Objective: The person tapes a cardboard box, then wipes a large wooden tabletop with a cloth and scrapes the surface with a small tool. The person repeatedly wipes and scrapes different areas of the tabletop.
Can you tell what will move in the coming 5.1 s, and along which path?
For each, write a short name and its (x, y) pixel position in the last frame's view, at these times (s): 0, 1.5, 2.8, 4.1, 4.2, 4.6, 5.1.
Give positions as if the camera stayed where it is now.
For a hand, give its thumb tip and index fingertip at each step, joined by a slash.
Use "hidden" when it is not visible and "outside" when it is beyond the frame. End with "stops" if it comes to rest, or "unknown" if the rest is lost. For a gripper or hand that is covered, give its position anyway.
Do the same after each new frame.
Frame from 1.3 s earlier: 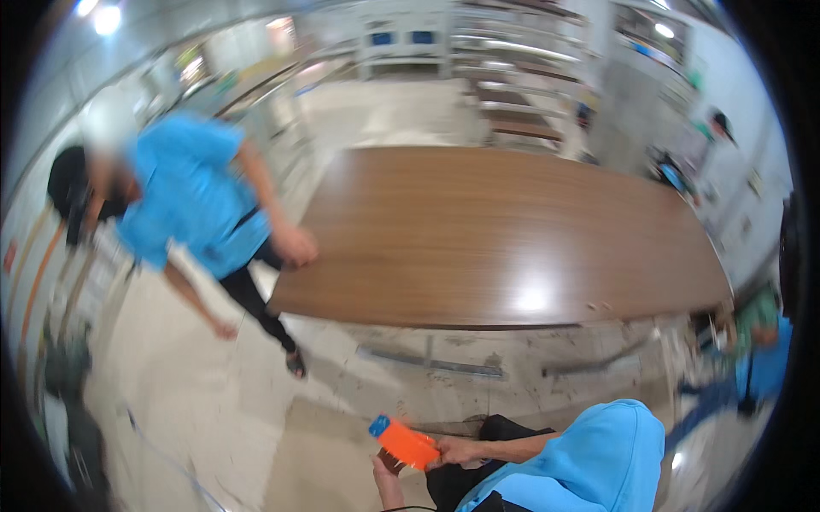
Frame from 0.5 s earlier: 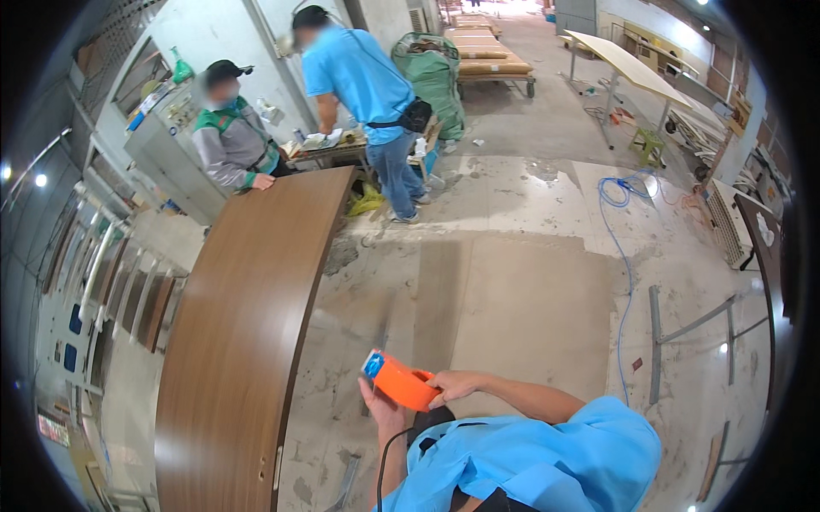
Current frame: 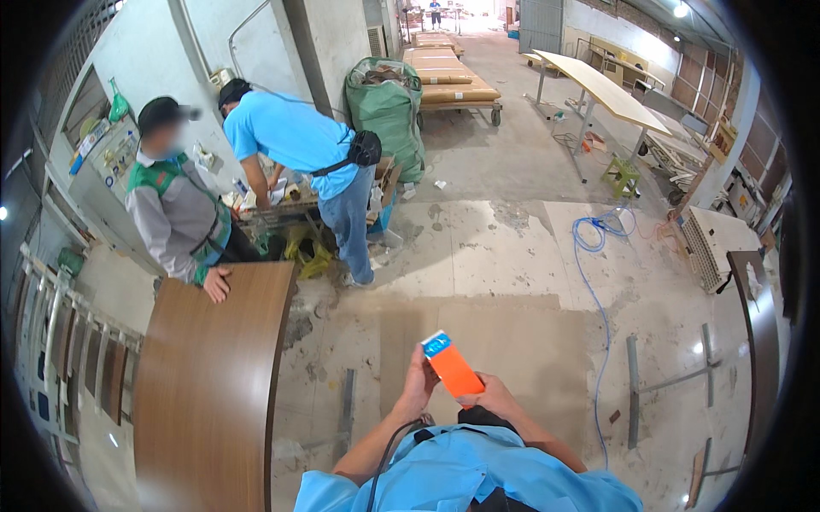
orange tape dispenser with tape roll: (452, 366) (502, 116) (462, 72) (457, 73) (459, 74) stops
left hand: (416, 343)/(443, 346) (482, 110)/(492, 115) (411, 88)/(413, 91) (411, 94)/(413, 97) (416, 97)/(417, 100) (427, 102)/(430, 104) (431, 106)/(434, 107)
right hand: (457, 399)/(458, 379) (515, 117)/(511, 118) (465, 68)/(467, 72) (455, 67)/(461, 72) (458, 68)/(463, 73) stops

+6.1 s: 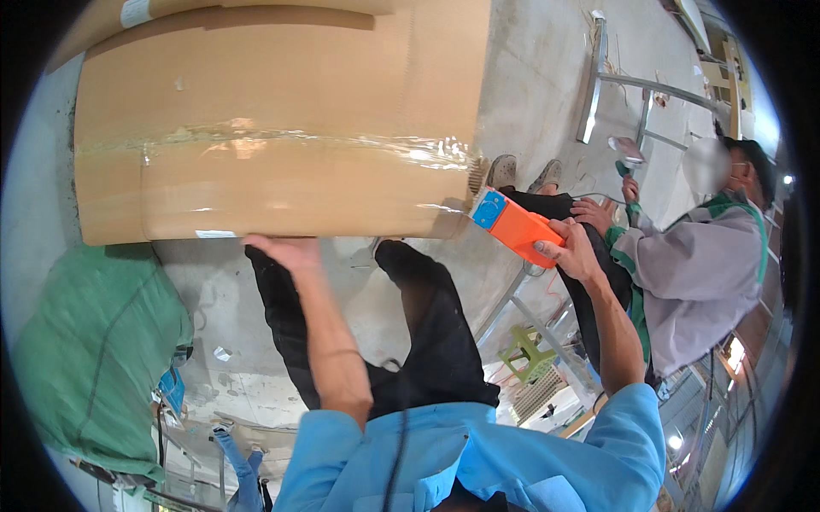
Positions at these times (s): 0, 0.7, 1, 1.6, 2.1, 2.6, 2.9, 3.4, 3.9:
orange tape dispenser with tape roll: (516, 228) (506, 221) (474, 218) hidden hidden hidden (133, 198) (106, 221) (101, 204)
large flat cardboard package: (282, 122) (295, 118) (293, 126) (296, 108) (295, 92) (211, 108) (202, 97) stops
left hand: (243, 241)/(261, 199) (289, 222)/(307, 193) (296, 239)/(320, 208) (391, 214)/(401, 210) (366, 199)/(373, 193) (183, 201)/(185, 194) (128, 195)/(128, 192) (98, 217)/(101, 224) (99, 206)/(93, 213)
right hand: (531, 249)/(534, 228) (519, 232)/(516, 232) (486, 235)/(477, 226) (432, 214)/(421, 208) (474, 204)/(470, 197) (238, 246)/(230, 174) (151, 248)/(130, 185) (137, 238)/(116, 189) (146, 234)/(117, 189)

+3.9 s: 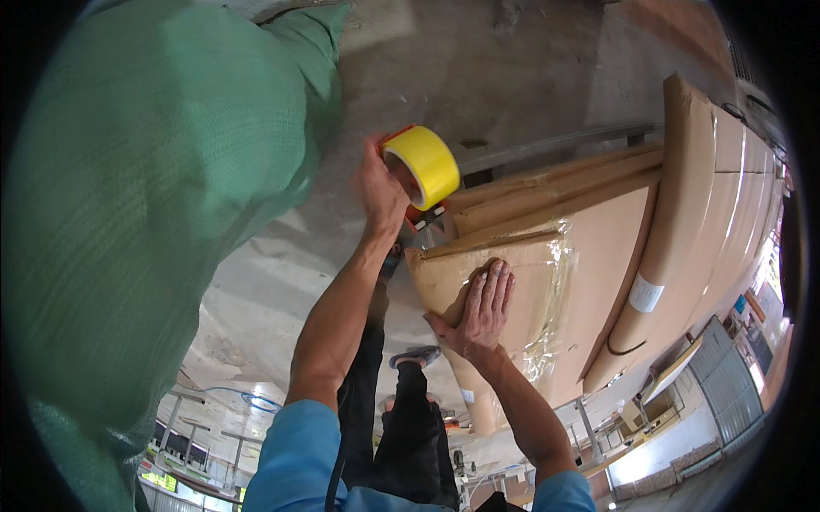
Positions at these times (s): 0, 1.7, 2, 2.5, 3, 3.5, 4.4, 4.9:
orange tape dispenser with tape roll: (419, 173) (503, 429) (499, 451) (487, 432) (450, 440) (461, 449) (425, 460) (375, 457)
left hand: (408, 157)/(387, 135) (473, 433)/(506, 407) (475, 450)/(504, 437) (461, 408)/(468, 400) (480, 421)/(492, 417) (512, 355)/(531, 339) (548, 264)/(564, 223) (484, 285)/(503, 252)
right hand: (426, 314)/(480, 271) (504, 433)/(514, 415) (496, 458)/(506, 447) (469, 427)/(477, 421) (453, 439)/(455, 434) (464, 450)/(464, 444) (426, 466)/(427, 459) (378, 461)/(382, 454)

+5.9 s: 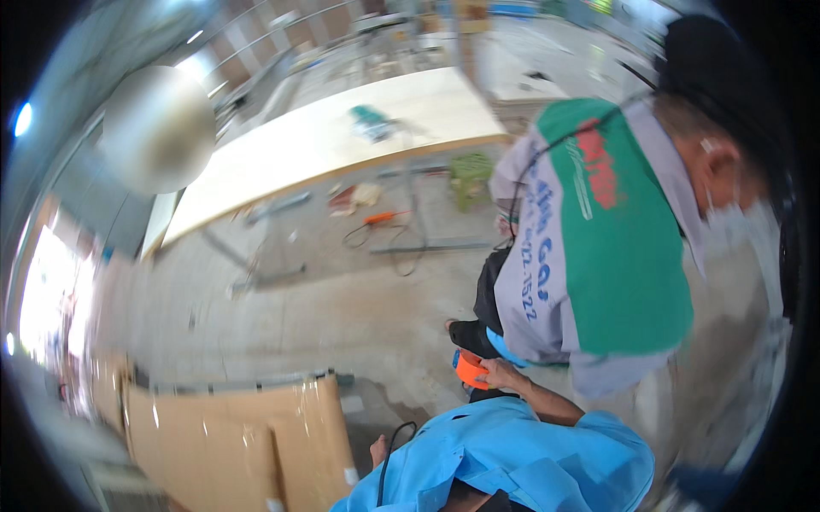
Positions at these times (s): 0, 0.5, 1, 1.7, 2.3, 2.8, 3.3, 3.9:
orange tape dispenser with tape roll: (471, 369) (474, 426) (480, 511) (601, 443) outside outside outside outside
left hand: (380, 431)/(389, 438) (369, 346)/(367, 351) (488, 367)/(482, 368) (546, 381)/(537, 382) (601, 395)/(592, 392) (628, 377)/(619, 370) (626, 376)/(616, 371) (625, 408)/(619, 405)
right hand: (473, 381)/(480, 371) (461, 418)/(466, 422) (476, 493)/(479, 498) (570, 441)/(576, 444) outside outside outside (621, 470)/(618, 469)

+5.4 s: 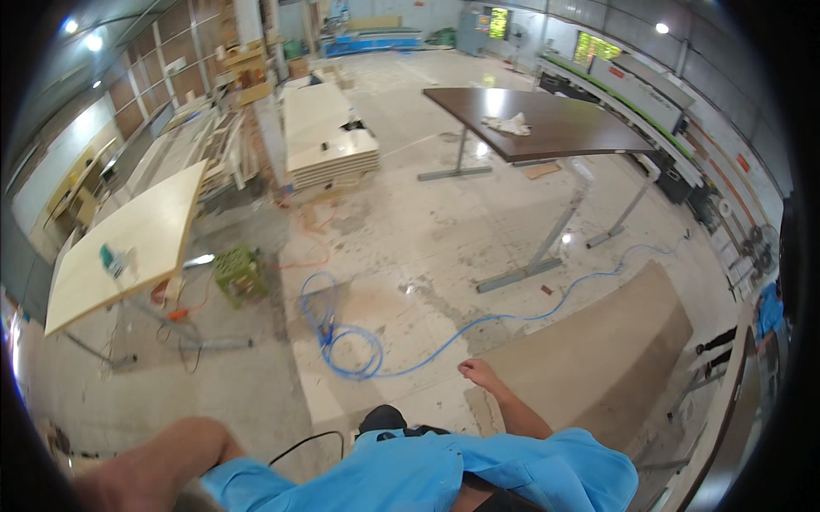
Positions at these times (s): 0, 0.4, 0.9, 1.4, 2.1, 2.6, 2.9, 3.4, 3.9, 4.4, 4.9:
white cloth rag: (507, 124) (507, 124) (507, 124) (507, 124) (513, 126) (482, 112) (490, 110) (506, 122) (500, 103) (436, 98) (431, 96)
small metal scraper blade: hidden hidden (531, 122) (531, 122) (531, 122) (531, 122) (533, 137) (567, 166) (532, 143) (514, 123) (496, 111)
left hand: (95, 462)/(76, 431) (243, 162)/(244, 152) (427, 94)/(428, 94) (484, 80)/(485, 81) (473, 81)/(478, 80) (478, 114)/(480, 114) (486, 120)/(491, 115) (497, 143)/(508, 137) (497, 124)/(504, 124) (430, 99)/(433, 99) (431, 99)/(432, 105)
right hand: (459, 367)/(459, 368) (480, 243)/(479, 249) (497, 161)/(496, 164) (527, 146)/(532, 148) (522, 143)/(528, 144) (515, 130)/(519, 131) (535, 147)/(539, 147) (574, 168)/(576, 171) (547, 141)/(547, 149) (524, 120)/(526, 128) (502, 114)/(501, 119)

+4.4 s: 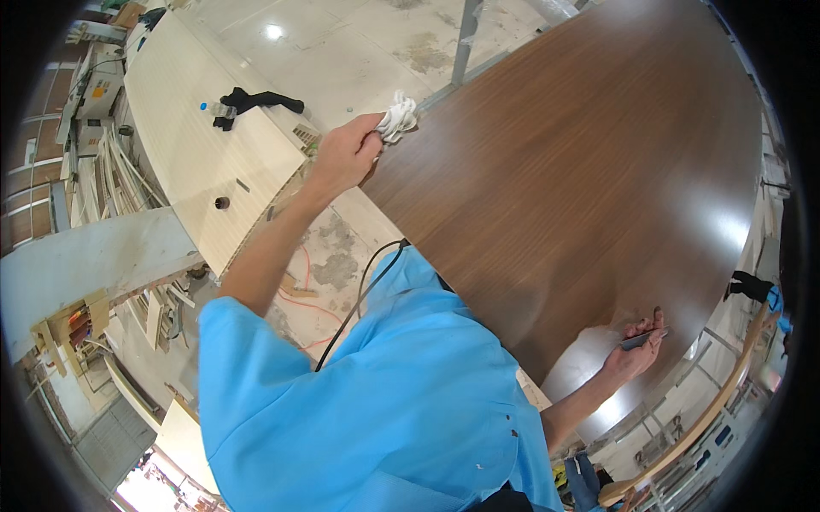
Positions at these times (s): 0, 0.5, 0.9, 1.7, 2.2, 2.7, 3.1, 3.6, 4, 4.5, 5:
white cloth rag: (396, 119) (381, 146) (365, 160) (320, 110) (371, 130) (361, 141) (382, 147) (366, 153) (378, 132) (371, 136) (366, 133)
small metal scraper blade: (639, 339) (621, 314) (525, 176) (510, 52) (471, 90) (542, 25) (437, 91) (468, 72) (422, 106) (363, 157) hidden
left hand: (378, 142)/(384, 117) (388, 167)/(392, 151) (363, 171)/(365, 165) (310, 106)/(318, 110) (366, 123)/(370, 130) (349, 135)/(354, 139) (371, 142)/(376, 147) (357, 145)/(361, 151) (374, 128)/(379, 134) (369, 133)/(374, 139) (364, 130)/(369, 134)
right hand: (663, 329)/(659, 312) (631, 300)/(622, 293) (527, 184)/(524, 179) (527, 72)/(527, 64) (489, 129)/(479, 109) (551, 51)/(545, 39) (453, 130)/(441, 110) (483, 109)/(474, 92) (453, 140)/(441, 119) (398, 194)/(387, 165) (437, 149)/(431, 131)

